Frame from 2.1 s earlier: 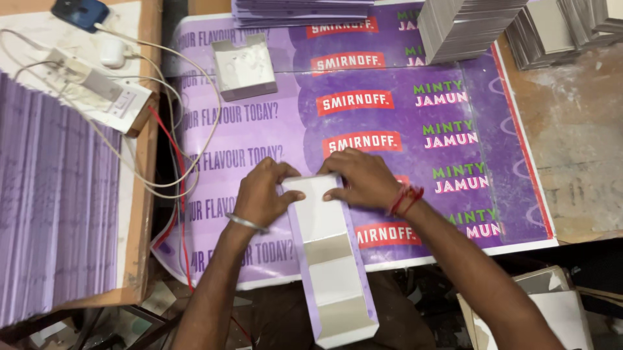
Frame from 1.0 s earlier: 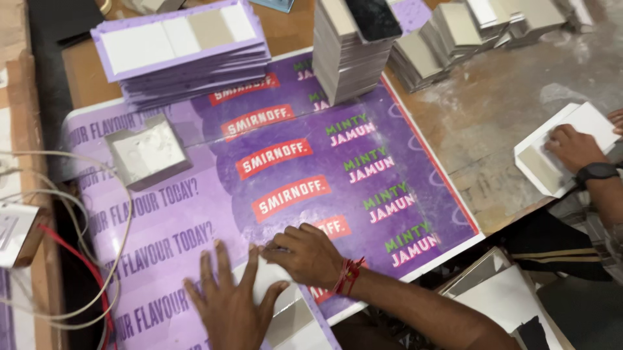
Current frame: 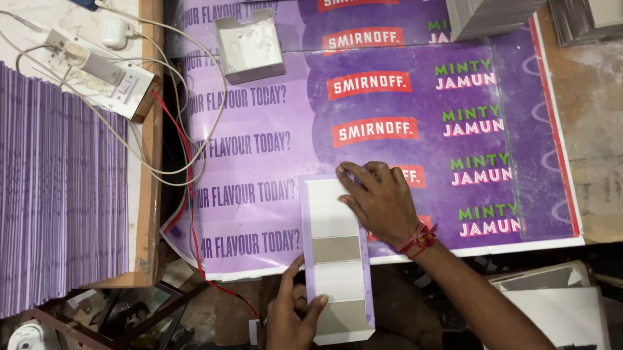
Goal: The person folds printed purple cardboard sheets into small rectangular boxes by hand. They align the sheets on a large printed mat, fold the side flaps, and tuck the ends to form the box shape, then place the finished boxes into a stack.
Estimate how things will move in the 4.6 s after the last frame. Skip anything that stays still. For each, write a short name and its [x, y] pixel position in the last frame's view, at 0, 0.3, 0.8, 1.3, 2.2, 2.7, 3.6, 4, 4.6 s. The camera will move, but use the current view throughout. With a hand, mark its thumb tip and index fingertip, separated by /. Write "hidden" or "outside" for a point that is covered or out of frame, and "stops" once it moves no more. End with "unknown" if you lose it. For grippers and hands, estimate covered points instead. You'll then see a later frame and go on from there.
purple-edged cardboard box cover: [337, 258] [342, 259] [348, 248] [360, 262] [310, 261] [285, 252] [291, 254] [286, 263] [305, 254]
left hand: [326, 297]/[301, 251] [333, 299]/[305, 249] [325, 282]/[309, 250] [309, 273]/[321, 247] [276, 219]/[251, 188] [277, 198]/[255, 177] [283, 195]/[263, 176] [266, 217]/[254, 202] [286, 202]/[278, 185]
right hand: [340, 199]/[340, 172] [326, 222]/[333, 179] [339, 212]/[358, 162] [407, 214]/[424, 183] [338, 222]/[341, 201] [305, 259]/[307, 203] [308, 258]/[308, 207] [318, 215]/[315, 177] [326, 197]/[329, 149]

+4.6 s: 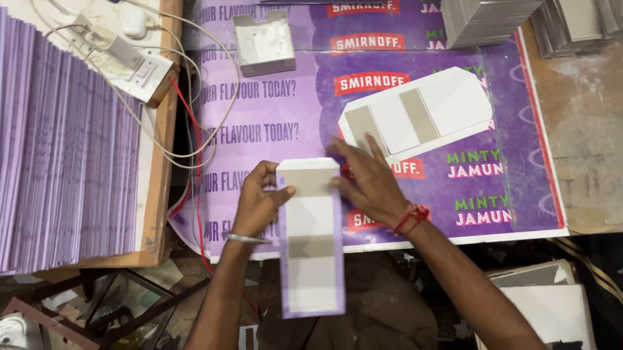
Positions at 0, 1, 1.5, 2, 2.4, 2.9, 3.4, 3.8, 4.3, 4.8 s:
purple-edged cardboard box cover: [311, 237] [322, 211] [329, 217] [329, 223] [329, 227] [327, 230] [326, 233] [344, 259] [378, 190] outside
left hand: [292, 189]/[284, 174] [304, 170]/[295, 156] [312, 173]/[302, 150] [312, 175]/[302, 154] [310, 177]/[301, 155] [348, 191]/[315, 153] [311, 218]/[279, 203] [332, 272]/[298, 237] [319, 193]/[316, 168] [307, 134]/[304, 121]
right hand: [331, 182]/[335, 138] [321, 174]/[318, 154] [342, 163]/[335, 144] [343, 168]/[345, 154] [340, 170]/[349, 160] [339, 169]/[340, 159] [338, 169]/[346, 167] [337, 219]/[340, 190] [397, 194]/[398, 161] outside

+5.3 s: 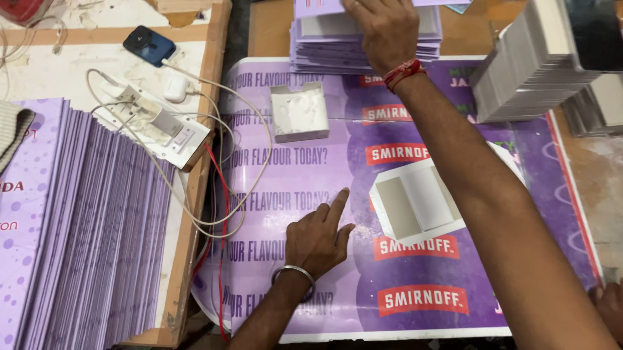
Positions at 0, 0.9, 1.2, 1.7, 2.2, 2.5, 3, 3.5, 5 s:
purple-edged cardboard box cover: [355, 5] [367, 45] [367, 45] [367, 45] hidden hidden hidden hidden hidden
white and purple cardboard box cover: [440, 194] [440, 194] [450, 200] [402, 308] [367, 285] [372, 265] [375, 269] [375, 274] [413, 212]
left hand: [350, 228]/[343, 191] [358, 223]/[337, 184] [355, 223]/[332, 185] [375, 276]/[349, 236] [347, 298]/[351, 242] [341, 277]/[344, 246] [324, 265]/[320, 249] [396, 285]/[358, 244] [389, 304]/[355, 256]
right hand: [365, 9]/[348, 4] [385, 123]/[390, 99] [413, 253]/[449, 205] outside/[413, 341] [390, 342]/[391, 287] [407, 278]/[394, 238] [403, 266]/[400, 240] [411, 261]/[399, 244] [439, 264]/[435, 223]

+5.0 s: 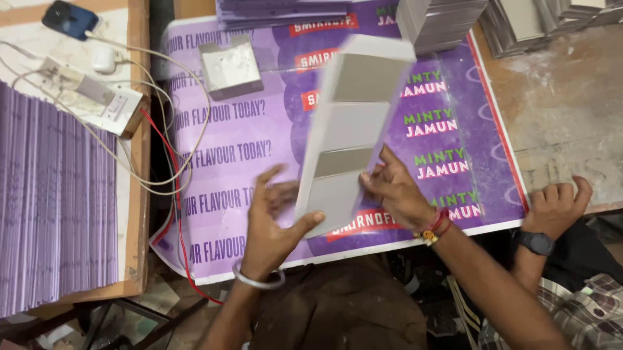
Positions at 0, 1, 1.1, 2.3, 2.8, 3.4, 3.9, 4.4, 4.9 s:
white and purple cardboard box cover: [349, 141] [320, 192] [318, 191] [323, 196] [320, 205] [316, 202] [335, 226] [332, 223] [330, 221]
left hand: [314, 211]/[280, 174] [272, 189]/[275, 178] [283, 195]/[274, 173] [341, 228]/[317, 193] [271, 170]/[244, 135] [270, 165]/[252, 127] [294, 180]/[275, 152] [293, 176]/[290, 164] [337, 195]/[293, 153]
right hand: [362, 176]/[360, 142] [347, 184]/[343, 158] [346, 183]/[341, 157] [375, 207]/[376, 201] [324, 147]/[324, 136] [316, 140]/[307, 133] [323, 166]/[326, 135] [322, 168]/[323, 155] [323, 164]/[324, 157]

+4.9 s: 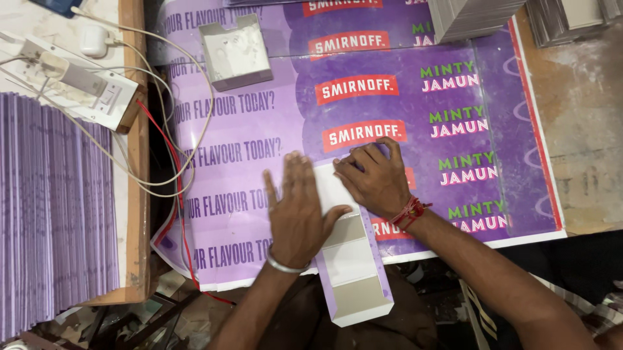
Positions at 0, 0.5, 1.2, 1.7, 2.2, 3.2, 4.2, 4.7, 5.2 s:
white and purple cardboard box cover: [344, 236] [343, 244] [328, 208] [346, 230] [339, 226] [347, 247] [332, 262] [345, 263] [345, 266]
left hand: [352, 209]/[306, 162] [343, 292]/[314, 261] [352, 212]/[328, 179] [345, 236]/[309, 204] [316, 171]/[297, 126] [324, 201]/[297, 182] [309, 200]/[298, 190] [329, 230]/[306, 200] [336, 291]/[311, 265]
right hand: [338, 173]/[339, 165] [341, 182]/[342, 150] [394, 248]/[400, 233] [356, 204]/[360, 173] [364, 184]/[363, 164] [361, 208]/[353, 186] [340, 203]/[343, 188] [353, 227]/[353, 190] [352, 228]/[366, 183]

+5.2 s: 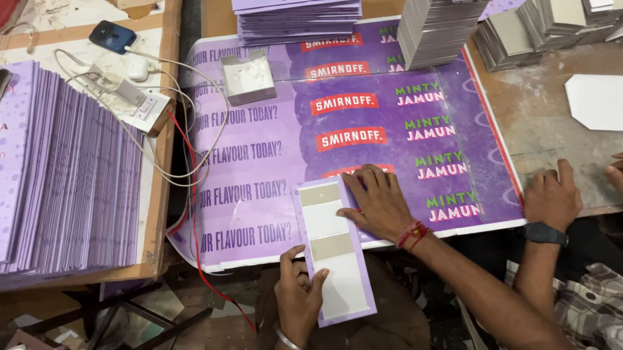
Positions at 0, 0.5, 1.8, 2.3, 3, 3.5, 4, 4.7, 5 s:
left hand: [326, 271]/[303, 249] [327, 272]/[303, 244] [322, 195]/[342, 169] [329, 194]/[342, 172] [333, 196]/[341, 178] [335, 193]/[338, 179] [327, 198]/[323, 193] [325, 197]/[319, 195] [327, 193]/[322, 190]
right hand: [338, 214]/[348, 175] [339, 215]/[346, 183] [344, 204]/[343, 193] [343, 207]/[344, 196] [340, 207]/[342, 196] [339, 208]/[342, 197] [335, 211]/[342, 204] stops

